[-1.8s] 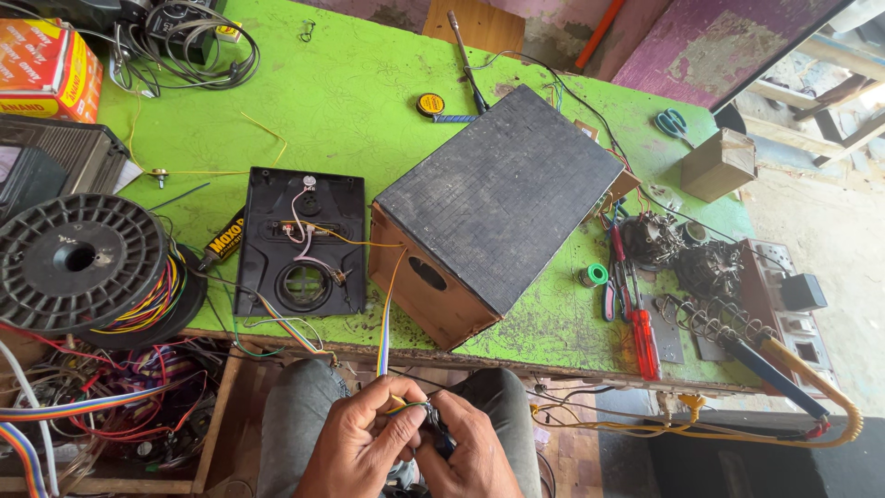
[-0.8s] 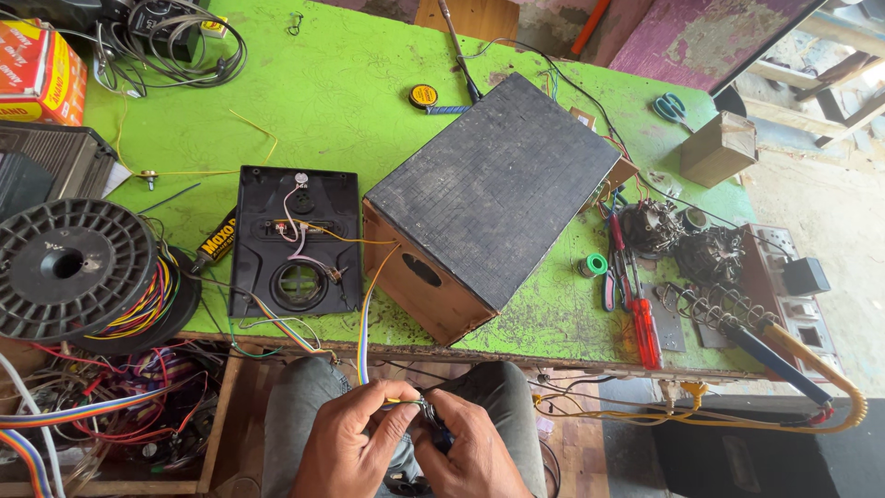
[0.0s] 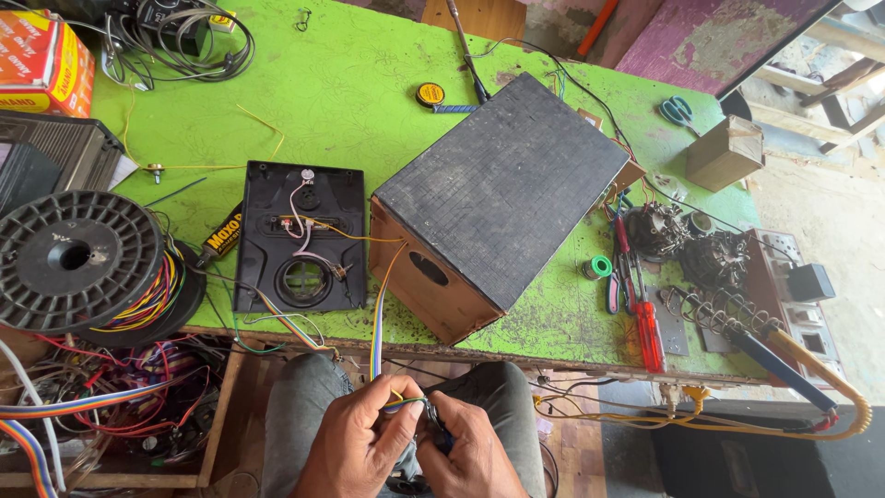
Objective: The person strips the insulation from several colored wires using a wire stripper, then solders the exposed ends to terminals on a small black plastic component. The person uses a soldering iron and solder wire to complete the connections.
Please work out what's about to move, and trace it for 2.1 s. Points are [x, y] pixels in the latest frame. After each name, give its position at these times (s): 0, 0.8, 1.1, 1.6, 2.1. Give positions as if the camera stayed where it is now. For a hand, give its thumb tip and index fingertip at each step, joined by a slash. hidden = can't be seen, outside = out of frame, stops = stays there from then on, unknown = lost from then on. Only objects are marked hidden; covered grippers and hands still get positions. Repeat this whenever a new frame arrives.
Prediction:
blue-handled wire stripper: [437, 426] [591, 391] [541, 336] [560, 325] [560, 325]
multicolored ribbon wire: [376, 335] [334, 311] [345, 313] [398, 319] [404, 313]
left hand: [415, 409]/[411, 398] [362, 370]/[362, 364] [381, 396]/[378, 383] [432, 394]/[435, 379] [435, 381]/[437, 377]
right hand: [427, 438]/[432, 430] [565, 362]/[561, 353] [527, 338]/[536, 318] [466, 406]/[456, 362] [453, 374]/[450, 363]

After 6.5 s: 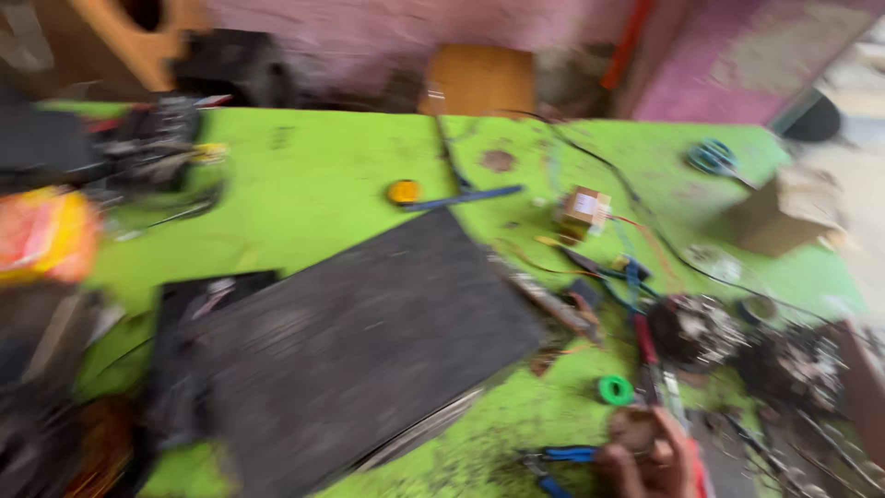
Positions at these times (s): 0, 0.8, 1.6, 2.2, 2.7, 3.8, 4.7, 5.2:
multicolored ribbon wire: hidden [348, 412] [342, 416] [346, 411] [350, 405] [296, 370] [346, 422] [348, 386]
black and brown speaker box: [366, 353] [366, 353] [366, 353] [366, 353] [366, 353] [361, 396] [386, 438] [386, 438]
small round flux tin: [636, 432] [427, 490] outside outside outside [571, 384] hidden hidden
small metal potentiometer: hidden [276, 375] [276, 375] [276, 375] [276, 375] hidden hidden [344, 484]
right hand: [622, 449]/[664, 419] outside/[467, 441] outside/[438, 456] outside/[454, 445] outside/[447, 452] [419, 418]/[530, 378] [445, 461]/[458, 439] [390, 449]/[398, 429]

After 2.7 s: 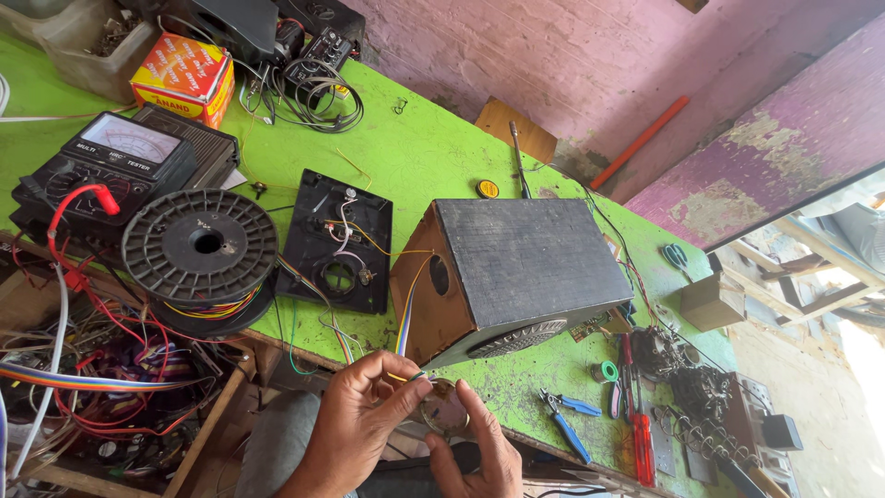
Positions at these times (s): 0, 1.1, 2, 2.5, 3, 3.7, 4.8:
multicolored ribbon wire: [405, 324] [368, 282] [402, 334] [397, 312] [413, 295] [413, 297] [413, 305]
black and brown speaker box: [512, 275] [517, 286] [554, 302] stops
small round flux tin: [444, 409] [565, 363] hidden hidden hidden hidden hidden
small metal potentiometer: [366, 277] hidden hidden [405, 374] [414, 340] [396, 338] [390, 345]
left hand: [424, 390]/[419, 383] [344, 316]/[348, 309] [387, 385]/[389, 375] [371, 356]/[375, 347] [388, 331]/[388, 321] [385, 333]/[390, 326] [377, 334]/[384, 335]
right hand: [435, 439]/[466, 385] [428, 363]/[536, 351] [439, 403]/[459, 387] [396, 381]/[408, 367] [409, 354]/[418, 345] [398, 354]/[399, 343] [397, 355]/[398, 347]

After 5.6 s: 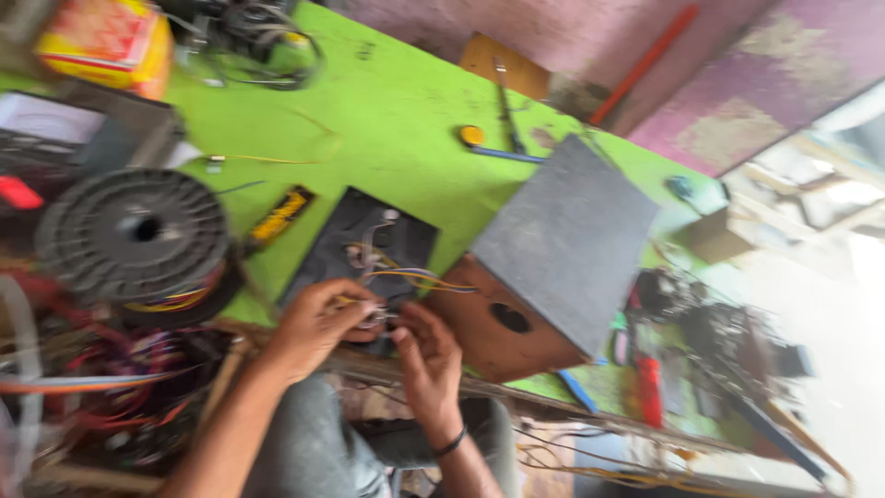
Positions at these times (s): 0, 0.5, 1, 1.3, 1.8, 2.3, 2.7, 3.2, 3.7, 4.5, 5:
multicolored ribbon wire: [408, 274] [363, 278] [371, 271] [392, 273] [383, 274] [372, 275] [370, 272] [367, 273] [371, 274] [400, 275] [407, 273]
small metal potentiometer: [379, 318] [337, 321] [348, 315] [362, 318] [357, 319] [344, 321] [351, 318] [349, 319] [352, 320] [380, 321] [387, 320]
green solder wire spool: [619, 321] [619, 321] [621, 328] [567, 382] hidden hidden hidden hidden hidden hidden hidden
blue-handled soldering iron: [758, 422] [758, 422] [758, 422] [758, 422] [758, 422] [758, 422] [798, 466] [663, 472] [655, 462] [582, 465] [492, 357]
left hand: [365, 305]/[372, 303] [315, 314]/[327, 313] [330, 307]/[339, 305] [348, 310]/[355, 311] [341, 311]/[348, 315] [328, 312]/[339, 313] [333, 317]/[345, 310] [329, 322]/[338, 318] [335, 321]/[342, 319] [369, 321]/[374, 315] [380, 318]/[382, 316]
right hand: [403, 340]/[406, 318] [689, 469]/[680, 457] [590, 333]/[608, 316] [563, 397]/[558, 365] [548, 379]/[564, 356] [670, 419]/[686, 416] [814, 485]/[837, 491] [656, 480]/[664, 481] [649, 469]/[658, 471] [640, 485]/[655, 484] [505, 395]/[521, 385]

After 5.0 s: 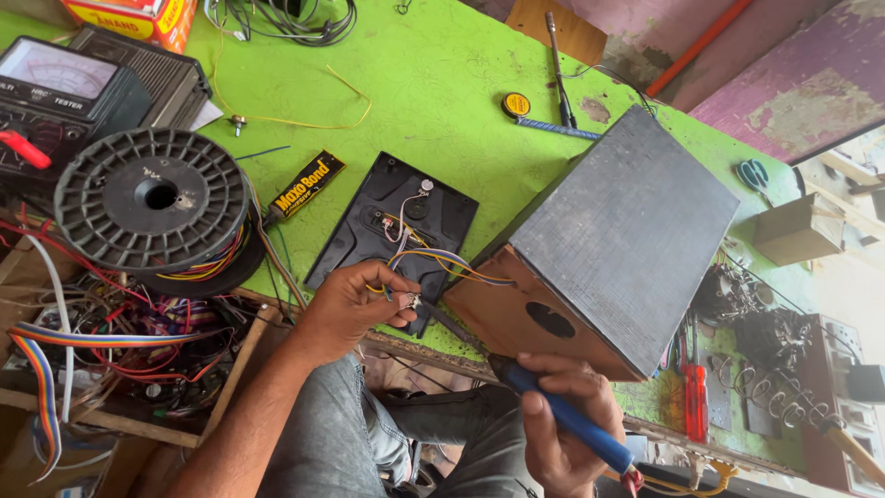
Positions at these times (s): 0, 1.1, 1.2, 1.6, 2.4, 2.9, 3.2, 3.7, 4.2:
blue-handled soldering iron: [532, 387] [524, 377] [524, 376] [527, 377] [543, 387] [536, 405] [533, 408] [504, 405] [499, 402]
right hand: [531, 394]/[549, 384] [523, 377]/[538, 371] [523, 377]/[537, 370] [527, 376]/[538, 369] [544, 391]/[562, 382] [547, 419]/[562, 405] [539, 423]/[557, 410] [495, 414]/[520, 406] [490, 412]/[514, 402]

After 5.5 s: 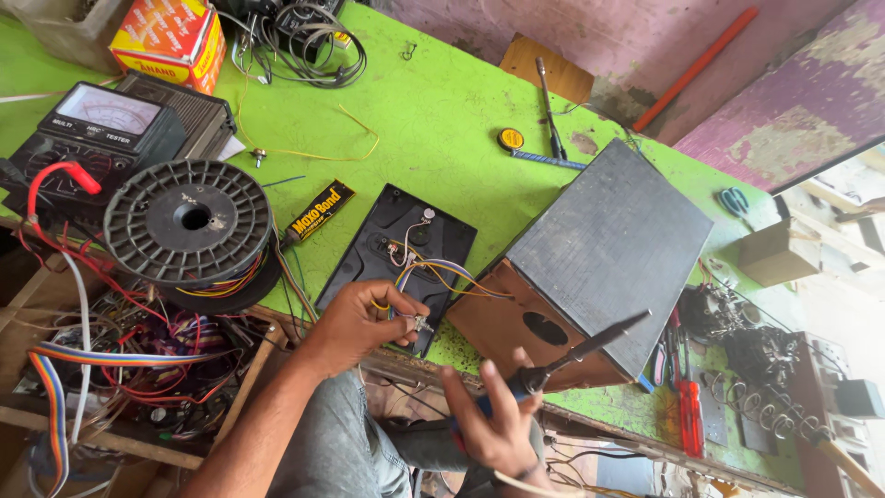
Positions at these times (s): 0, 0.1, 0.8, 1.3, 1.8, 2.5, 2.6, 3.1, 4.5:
multicolored ribbon wire: [436, 263] [438, 262] [453, 267] [457, 268] [454, 273] [454, 266] [453, 263] [452, 260] [446, 276]
small metal potentiometer: [416, 322] [419, 326] [431, 330] [437, 333] [427, 332] [436, 323] [438, 318] [439, 320] [434, 337]
blue-handled soldering iron: [532, 379] [524, 361] [526, 350] [529, 350] [566, 363] [567, 319] [567, 319] [529, 328] [529, 366]
left hand: [409, 321]/[413, 318] [412, 323]/[415, 319] [422, 319]/[429, 321] [430, 327]/[440, 318] [429, 335]/[435, 329] [438, 322]/[443, 317] [437, 318]/[444, 312] [433, 315]/[444, 310] [430, 346]/[434, 339]
right hand: [457, 399]/[443, 380] [454, 367]/[440, 350] [454, 350]/[446, 342] [455, 355]/[447, 345] [474, 359]/[478, 335] [497, 333]/[486, 314] [501, 348]/[488, 330] [465, 351]/[450, 328] [452, 366]/[448, 353]

